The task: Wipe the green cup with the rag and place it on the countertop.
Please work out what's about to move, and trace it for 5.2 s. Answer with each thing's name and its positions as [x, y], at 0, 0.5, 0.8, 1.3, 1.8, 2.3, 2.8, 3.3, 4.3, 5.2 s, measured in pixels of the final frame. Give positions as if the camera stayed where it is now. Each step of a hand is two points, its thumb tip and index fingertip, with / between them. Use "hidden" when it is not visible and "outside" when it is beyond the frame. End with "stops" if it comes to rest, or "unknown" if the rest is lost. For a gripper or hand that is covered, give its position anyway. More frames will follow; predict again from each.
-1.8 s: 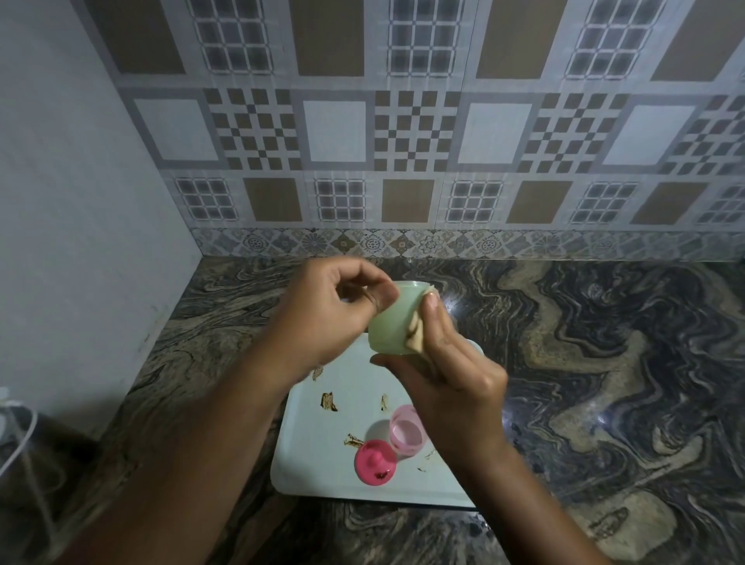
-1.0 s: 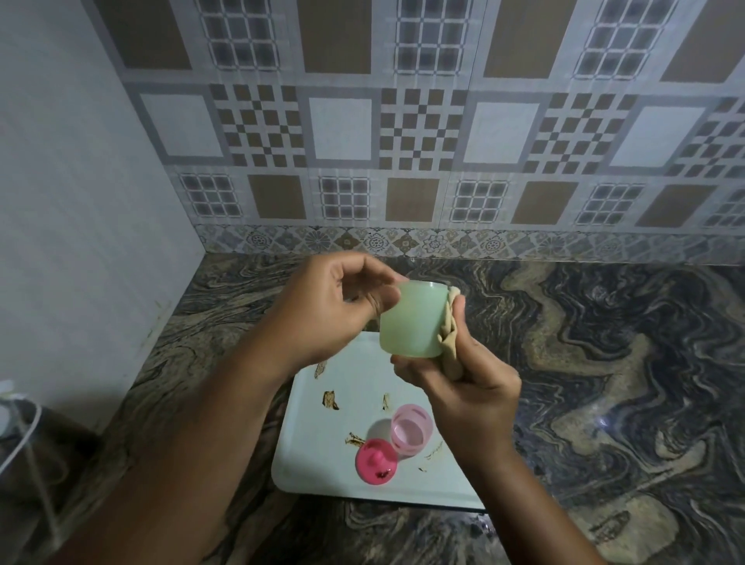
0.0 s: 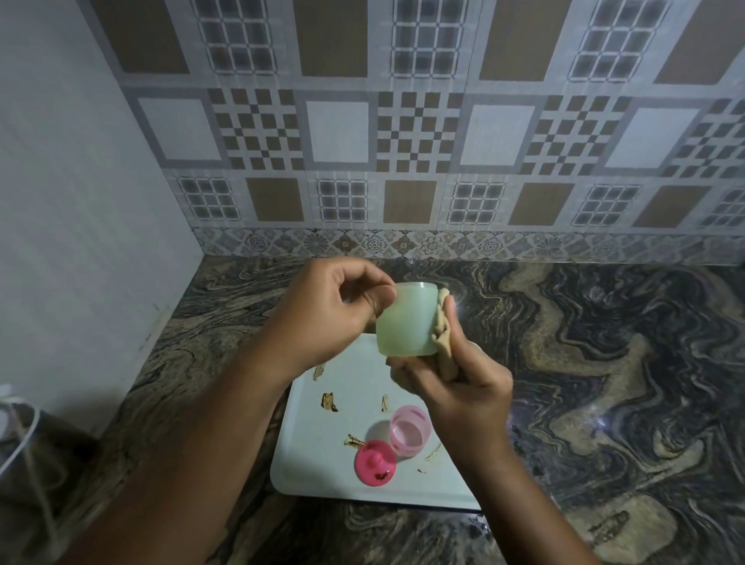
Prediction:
translucent green cup: [407, 319] [403, 325] [401, 320] [393, 311] [399, 302] [409, 306] [409, 295] [409, 291] [406, 300] [406, 300]
green lid with knob: hidden hidden hidden hidden hidden [469, 434] [469, 434] [469, 434] [480, 438] [419, 356]
beige rag: [443, 334] [430, 336] [436, 335] [406, 324] [432, 337] [441, 300] [434, 292] [442, 299] [507, 412] [453, 369]
left hand: [394, 291]/[398, 291] [400, 298]/[400, 298] [388, 290]/[397, 283] [384, 281]/[393, 283] [387, 291]/[393, 290] [404, 314]/[408, 314] [408, 299]/[411, 301] [419, 300]/[416, 293] [479, 428]/[473, 421] [424, 368]/[426, 361]
right hand: [392, 357]/[435, 299] [389, 355]/[433, 306] [398, 353]/[438, 298] [403, 344]/[416, 306] [428, 352]/[442, 319] [438, 307]/[445, 293] [433, 293]/[439, 284] [440, 297]/[440, 299] [512, 417]/[510, 404] [455, 381]/[453, 353]

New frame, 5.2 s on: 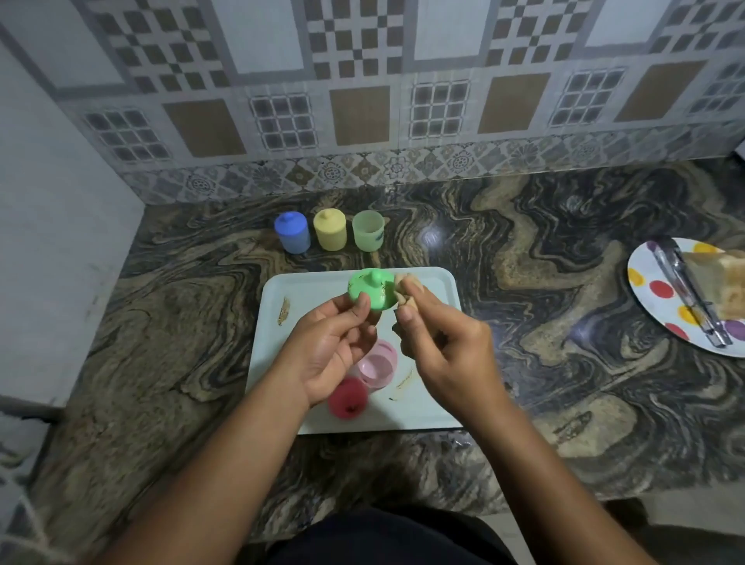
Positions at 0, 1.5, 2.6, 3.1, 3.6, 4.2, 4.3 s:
green lid with knob: [372, 289] [343, 293] [341, 299] [344, 302] [342, 298] [352, 306] [350, 299]
beige rag: [403, 298] [365, 288] [358, 283] [359, 286] [357, 285] [359, 272] [359, 267]
left hand: [372, 301]/[377, 292] [329, 302]/[327, 270] [321, 301]/[324, 271] [321, 304]/[326, 274] [316, 303]/[325, 275] [322, 305]/[334, 275] [331, 309]/[335, 268]
right hand: [404, 311]/[404, 281] [367, 298]/[359, 276] [363, 289]/[349, 269] [364, 291]/[352, 272] [365, 293]/[352, 273] [371, 283]/[356, 270] [373, 275]/[357, 266]

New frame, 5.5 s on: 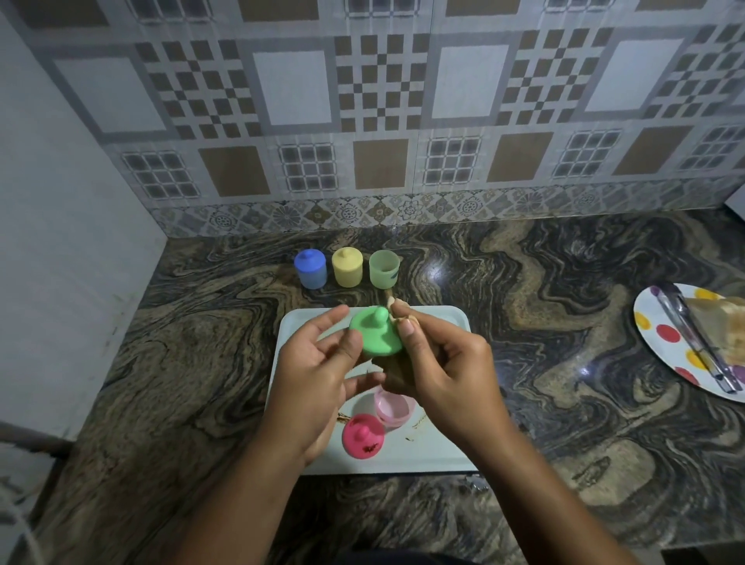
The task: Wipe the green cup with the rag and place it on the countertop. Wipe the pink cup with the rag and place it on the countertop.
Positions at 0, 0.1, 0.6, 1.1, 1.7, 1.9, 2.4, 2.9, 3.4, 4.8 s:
green lid with knob: [376, 331] [370, 333] [370, 338] [389, 353] [382, 323] [371, 304] [386, 265] [388, 260] stops
beige rag: [398, 344] [393, 349] [392, 352] [402, 316] [415, 317] [410, 285] [415, 249] [420, 248] [419, 248] [430, 280]
left hand: [358, 333]/[354, 305] [347, 331]/[357, 310] [348, 336]/[360, 315] [379, 349]/[387, 327] [368, 329]/[374, 313] [362, 302]/[362, 290] [384, 254]/[377, 253] [389, 249]/[381, 248] [389, 254]/[381, 251] [389, 291]/[388, 281]
right hand: [404, 325]/[392, 311] [401, 336]/[389, 314] [400, 335]/[387, 318] [408, 323]/[396, 310] [419, 307]/[410, 287] [410, 299]/[412, 274] [409, 261]/[410, 244] [414, 256]/[418, 246] [414, 254]/[419, 244] [431, 277]/[424, 291]

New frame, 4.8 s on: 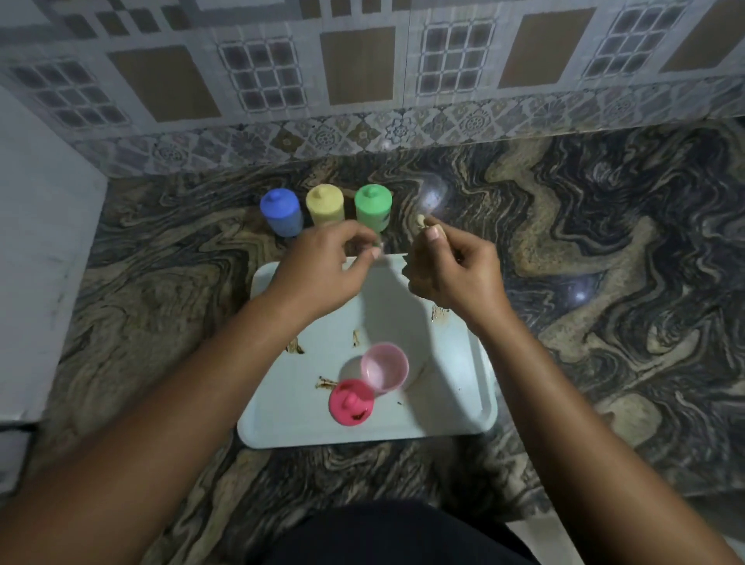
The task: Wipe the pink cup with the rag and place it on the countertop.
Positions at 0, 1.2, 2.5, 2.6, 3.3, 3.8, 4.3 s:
translucent pink cup: [384, 368] [363, 325] [368, 316] [355, 340] [386, 316] [387, 310] [378, 318]
beige rag: [425, 233] [403, 342] [424, 343] [392, 348] [450, 339] [444, 329] [434, 338]
left hand: [373, 250]/[372, 237] [344, 305]/[342, 303] [339, 292]/[349, 289] [366, 308]/[373, 306] [348, 301]/[369, 296] [347, 291]/[357, 289] [342, 300]/[352, 296]
right hand: [425, 229]/[417, 247] [366, 380]/[376, 323] [344, 396]/[378, 350] [347, 384]/[399, 305] [371, 389]/[412, 406] [371, 368]/[413, 368] [358, 388]/[409, 334]

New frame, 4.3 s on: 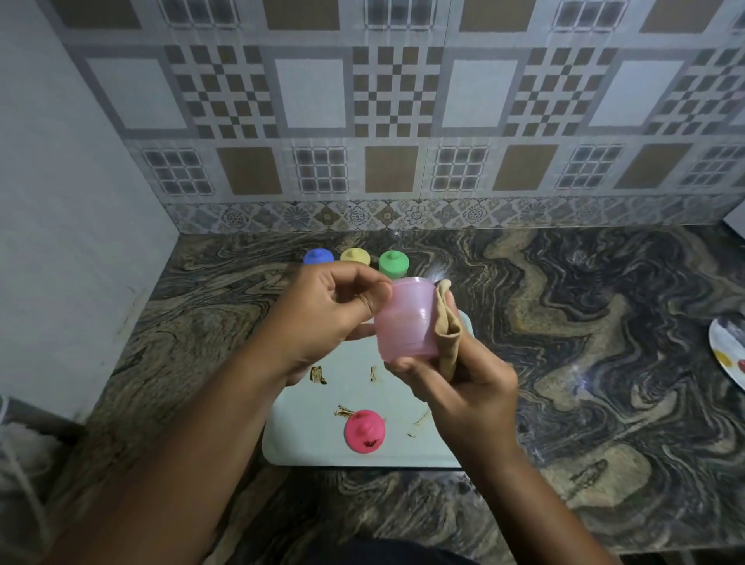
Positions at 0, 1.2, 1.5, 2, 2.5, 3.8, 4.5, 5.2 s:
translucent pink cup: [406, 319] [401, 324] [399, 328] [397, 326] [377, 301] [430, 277] [428, 266] [423, 275]
beige rag: [447, 328] [431, 332] [426, 327] [426, 326] [398, 307] [457, 274] [459, 271] [407, 352]
left hand: [390, 290]/[396, 289] [406, 288]/[406, 281] [403, 292]/[403, 304] [394, 293]/[398, 297] [373, 276]/[382, 282] [428, 286]/[426, 293] [427, 278]/[420, 273] [374, 377]/[372, 372]
right hand: [395, 354]/[428, 333] [391, 358]/[442, 298] [386, 357]/[430, 306] [389, 355]/[431, 300] [384, 355]/[385, 317] [455, 283]/[457, 271] [456, 271]/[460, 263] [416, 337]/[411, 332]

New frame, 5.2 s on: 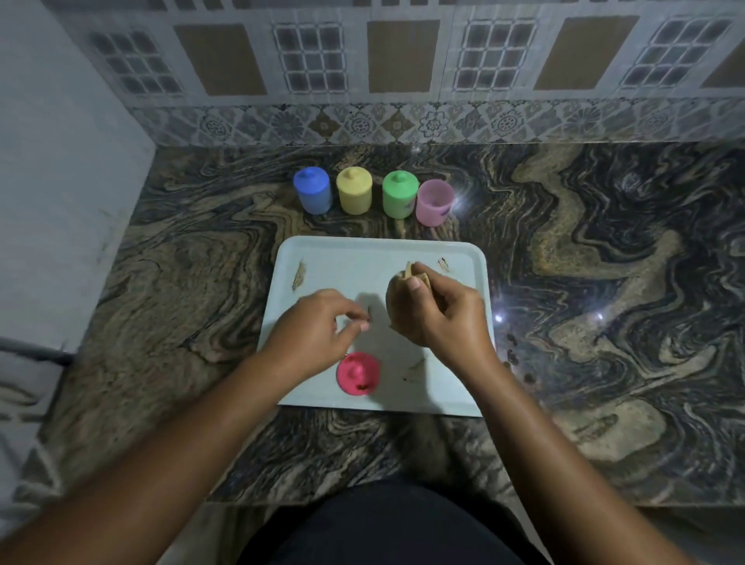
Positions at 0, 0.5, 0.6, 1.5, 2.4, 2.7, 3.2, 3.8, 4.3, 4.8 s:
bright pink lid with knob: [359, 374] [361, 375] [360, 372] [360, 298] [354, 292] [353, 302] [350, 308] [361, 311] [367, 318] [351, 299]
beige rag: [404, 297] [387, 359] [389, 362] [405, 306] [388, 303] [386, 303] [382, 306] [389, 297] [396, 287] [384, 305]
left hand: [366, 323]/[365, 317] [359, 368]/[357, 354] [357, 366]/[356, 354] [348, 307]/[362, 298] [346, 310]/[367, 287] [344, 317]/[361, 284] [334, 318]/[344, 278] [355, 327]/[350, 280] [357, 336]/[359, 283] [343, 312]/[345, 279]
right hand: [416, 281]/[411, 275] [393, 352]/[392, 351] [393, 355]/[390, 346] [400, 316]/[416, 279] [387, 302]/[384, 269] [386, 300]/[376, 271] [385, 302]/[372, 276] [390, 292]/[380, 262] [399, 284]/[385, 262] [383, 303]/[384, 261]

